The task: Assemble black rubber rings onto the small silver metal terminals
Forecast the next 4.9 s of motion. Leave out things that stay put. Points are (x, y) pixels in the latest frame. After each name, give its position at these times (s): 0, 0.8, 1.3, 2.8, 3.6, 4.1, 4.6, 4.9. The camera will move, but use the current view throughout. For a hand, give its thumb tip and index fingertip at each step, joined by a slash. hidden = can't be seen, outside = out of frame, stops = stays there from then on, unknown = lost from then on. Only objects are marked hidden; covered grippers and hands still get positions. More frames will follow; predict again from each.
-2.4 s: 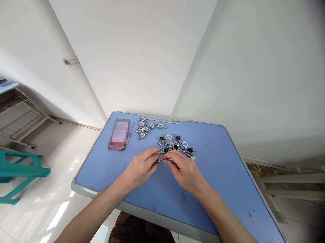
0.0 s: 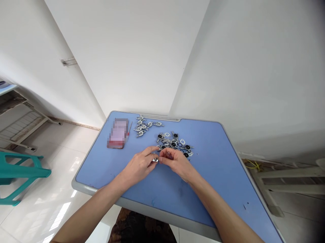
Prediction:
small red-handled screwdriver: (169, 156) (169, 157) (183, 152) (175, 156) (175, 156) (169, 156) stops
right hand: (159, 157)/(161, 158) (161, 159)/(161, 162) (180, 147)/(172, 146) (164, 153)/(163, 155) (165, 154)/(163, 156) (161, 155)/(155, 150) (163, 152)/(156, 145) (164, 155)/(153, 147)

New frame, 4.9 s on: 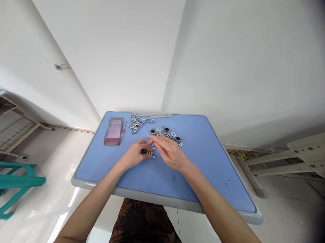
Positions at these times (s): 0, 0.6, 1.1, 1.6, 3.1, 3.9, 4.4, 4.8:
small red-handled screwdriver: (163, 146) (162, 146) (162, 147) (162, 146) (160, 141) (161, 136) (162, 142) (159, 142)
right hand: (156, 145)/(146, 138) (154, 142)/(149, 140) (154, 144)/(149, 141) (153, 144)/(150, 141) (155, 140)/(151, 133) (155, 134)/(152, 127) (156, 142)/(155, 142) (154, 142)/(154, 142)

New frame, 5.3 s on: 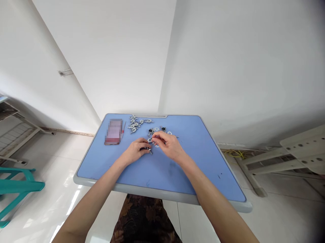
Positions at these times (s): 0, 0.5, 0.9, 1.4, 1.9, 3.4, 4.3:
right hand: (154, 139)/(152, 140) (151, 137)/(159, 142) (151, 136)/(152, 140) (156, 138)/(156, 139) (155, 139)/(154, 139) (153, 140)/(148, 136) (153, 139)/(150, 136)

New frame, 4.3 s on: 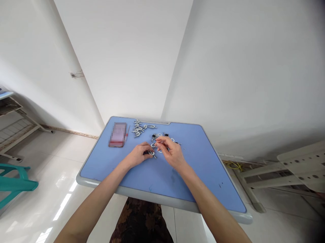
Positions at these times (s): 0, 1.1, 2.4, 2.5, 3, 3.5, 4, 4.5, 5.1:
right hand: (158, 144)/(155, 142) (154, 146)/(149, 145) (160, 144)/(158, 144) (159, 144)/(157, 146) (159, 145)/(158, 146) (156, 144)/(156, 146) (156, 145)/(152, 142) (159, 144)/(156, 146) (159, 143)/(157, 144)

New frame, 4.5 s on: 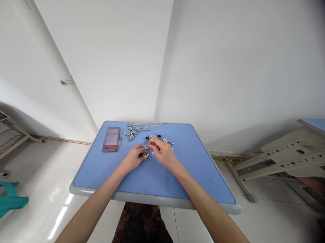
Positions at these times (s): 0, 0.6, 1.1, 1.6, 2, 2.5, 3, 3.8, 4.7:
silver metal terminal with black ring: (145, 155) (145, 155) (144, 155) (143, 155) (144, 155) (143, 151) (136, 139) hidden hidden
small red-handled screwdriver: (155, 146) (157, 147) (152, 149) (149, 149) (150, 147) (163, 138) (177, 133) (179, 132) (181, 135)
left hand: (147, 157)/(149, 156) (147, 157)/(149, 155) (147, 157)/(148, 155) (147, 156)/(148, 156) (147, 156)/(149, 154) (147, 153)/(147, 151) (139, 141)/(139, 139) (142, 134)/(141, 133) (152, 155)/(156, 155)
right hand: (152, 145)/(149, 147) (151, 145)/(150, 145) (147, 147)/(145, 149) (144, 147)/(144, 150) (145, 145)/(147, 148) (166, 131)/(166, 133) (183, 126)/(181, 131) stops

